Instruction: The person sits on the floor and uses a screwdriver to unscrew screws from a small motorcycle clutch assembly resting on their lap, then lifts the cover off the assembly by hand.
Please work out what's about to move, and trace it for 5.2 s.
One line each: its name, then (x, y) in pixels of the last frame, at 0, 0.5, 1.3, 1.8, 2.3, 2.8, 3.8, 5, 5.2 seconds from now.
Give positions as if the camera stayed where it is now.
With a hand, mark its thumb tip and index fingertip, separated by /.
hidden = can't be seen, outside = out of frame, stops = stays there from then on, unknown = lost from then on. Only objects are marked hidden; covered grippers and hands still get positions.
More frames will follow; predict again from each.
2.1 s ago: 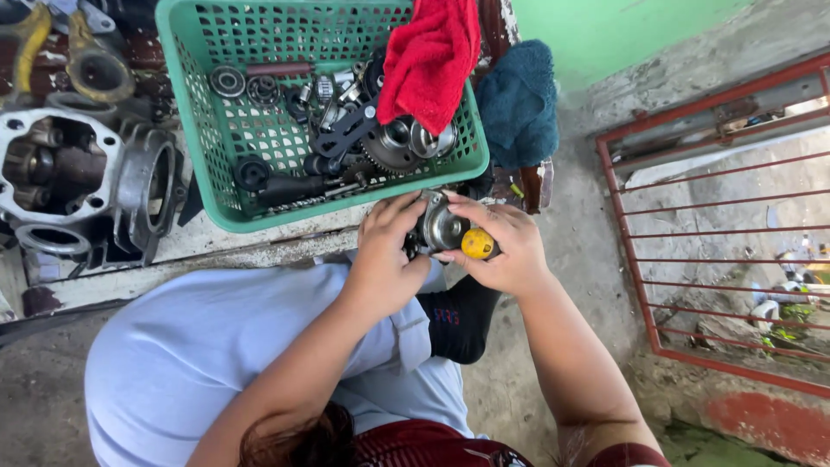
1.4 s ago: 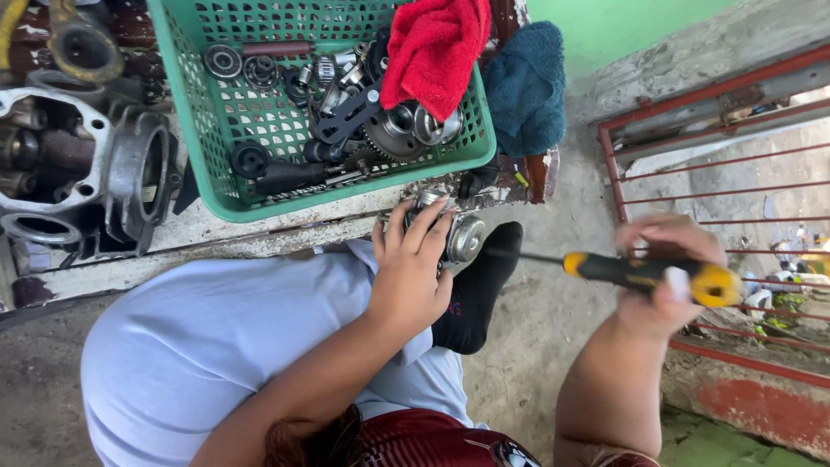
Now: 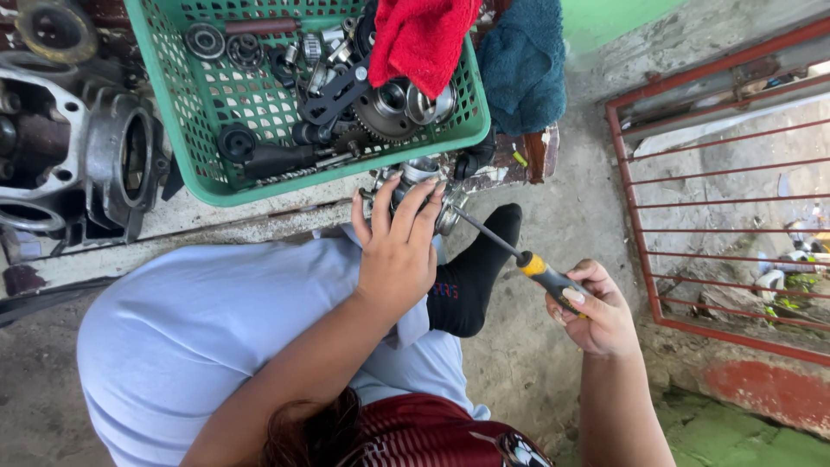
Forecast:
silver metal carburetor-like assembly with round cap: (415, 198) (427, 203) (411, 220) (409, 221) (450, 238) (455, 250) (453, 251) (447, 240) (447, 240)
black and yellow screwdriver: (532, 265) (586, 240) (471, 207) (468, 232) (489, 307) (462, 342) (454, 338) (490, 335) (516, 311)
left hand: (418, 230)/(442, 190) (419, 236)/(428, 179) (375, 228)/(413, 189) (422, 215)/(387, 187) (476, 224)/(454, 226) (473, 243)/(473, 229) (462, 247)/(471, 226) (466, 232)/(459, 208) (469, 220)/(450, 196)
right hand: (573, 298)/(575, 277) (618, 288)/(614, 250) (453, 247)/(461, 199) (435, 251)/(450, 221) (510, 308)/(482, 302) (479, 340)/(454, 337) (467, 335)/(443, 343) (490, 338)/(483, 360) (512, 324)/(512, 339)

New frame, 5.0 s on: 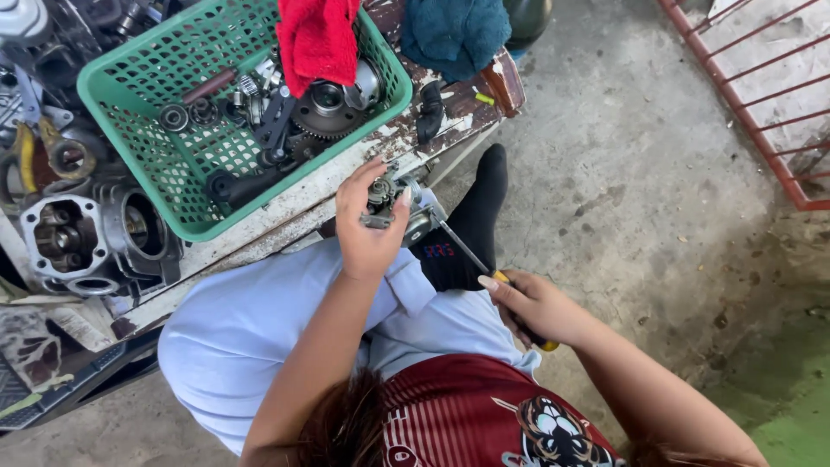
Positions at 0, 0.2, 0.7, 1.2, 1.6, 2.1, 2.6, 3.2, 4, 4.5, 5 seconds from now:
silver metal carburetor-like assembly with round cap: (392, 205) (395, 204) (384, 203) (388, 218) (396, 222) (403, 218) (404, 228) (406, 222) (401, 221) stops
black and yellow screwdriver: (497, 279) (510, 247) (515, 225) (482, 286) (490, 293) (487, 296) (486, 303) (503, 279) (499, 297) (483, 297) (482, 296)
left hand: (407, 191)/(389, 172) (407, 179)/(382, 164) (393, 182)/(368, 168) (414, 216)/(398, 198) (417, 218)/(407, 198) (420, 217)/(410, 196) (422, 224)/(415, 208) (423, 217)/(416, 204) (415, 221)/(408, 203) stops
right hand: (494, 281)/(499, 305) (505, 261)/(520, 276) (504, 246)/(537, 239) (480, 288)/(483, 310) (489, 287)/(490, 316) (500, 290)/(483, 304) (481, 306)/(490, 320) (495, 295)/(522, 284) (524, 294)/(513, 326) (503, 297)/(497, 321) (504, 298)/(487, 318)

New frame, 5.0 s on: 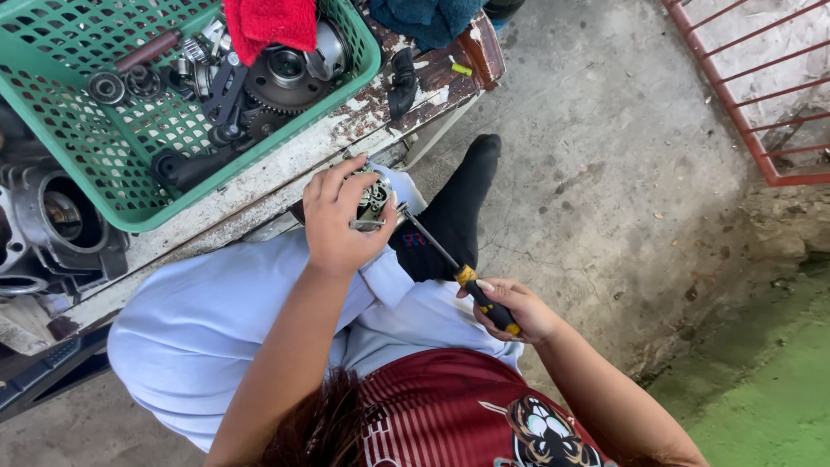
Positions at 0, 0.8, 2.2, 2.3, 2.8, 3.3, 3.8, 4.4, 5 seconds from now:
silver metal carburetor-like assembly with round cap: (371, 200) (371, 202) (376, 209) (384, 207) (376, 210) (373, 211) (376, 212) (378, 211) (375, 221)
black and yellow screwdriver: (466, 276) (469, 275) (488, 264) (492, 265) (470, 285) (476, 288) (479, 282) (487, 270) (505, 289)
left hand: (389, 203)/(378, 180) (389, 203)/(379, 180) (395, 211)/(388, 192) (395, 209)/(389, 191) (393, 213)/(386, 191) (393, 213)/(385, 195) (399, 216)/(392, 195) (402, 215)/(394, 196) (374, 204)/(366, 190)
right hand: (488, 278)/(471, 299) (504, 275)/(475, 294) (500, 280)/(500, 252) (496, 285)/(497, 258) (501, 290)/(469, 289) (498, 285)/(463, 288) (499, 269)/(489, 302) (492, 288)/(488, 252) (526, 297)/(500, 283)

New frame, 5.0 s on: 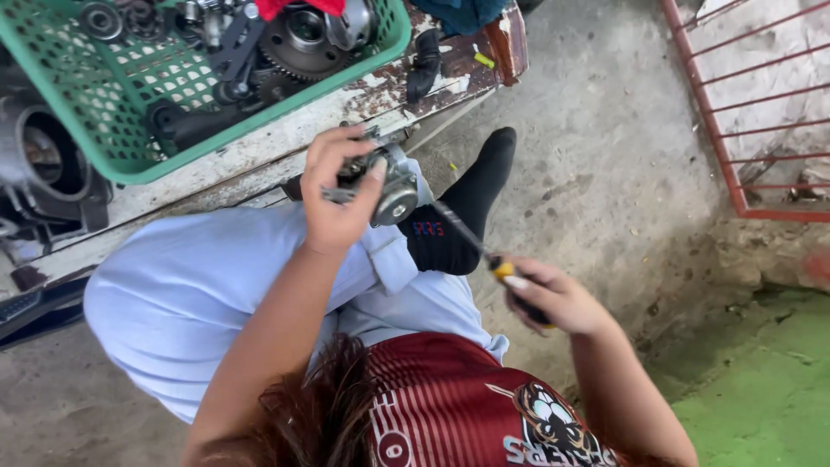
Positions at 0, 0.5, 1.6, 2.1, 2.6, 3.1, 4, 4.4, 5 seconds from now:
silver metal carburetor-like assembly with round cap: (379, 184) (344, 216) (304, 213) (310, 206) (327, 212) (320, 206) (276, 166) (266, 167) (268, 168)
black and yellow screwdriver: (501, 269) (526, 192) (476, 136) (431, 103) (558, 94) (491, 99) (434, 200) (408, 198) (431, 192)
left hand: (380, 165)/(373, 149) (287, 178)/(330, 146) (255, 181)/(287, 157) (263, 171)/(290, 150) (327, 178)/(324, 156) (313, 169)/(314, 154) (280, 139)/(248, 135) (261, 138)/(235, 139) (275, 143)/(246, 140)
right hand: (521, 277)/(495, 261) (547, 204)/(506, 179) (493, 183)/(488, 125) (437, 144)/(449, 120) (512, 124)/(526, 84) (458, 130)/(458, 111) (430, 225)/(424, 211) (434, 239)/(406, 186) (463, 217)/(443, 176)

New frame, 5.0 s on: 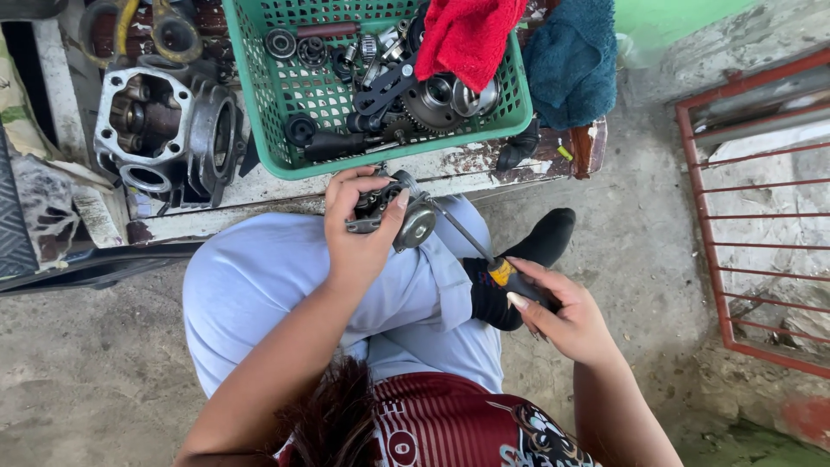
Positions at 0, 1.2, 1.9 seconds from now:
silver metal carburetor-like assembly with round cap: (393, 211) (404, 213) (425, 162)
black and yellow screwdriver: (501, 271) (519, 282) (579, 268)
left hand: (406, 195)/(387, 186) (430, 215)/(415, 198) (443, 142)/(428, 118)
right hand: (521, 300)/(515, 262) (550, 298)/(525, 281) (598, 294)/(578, 264)

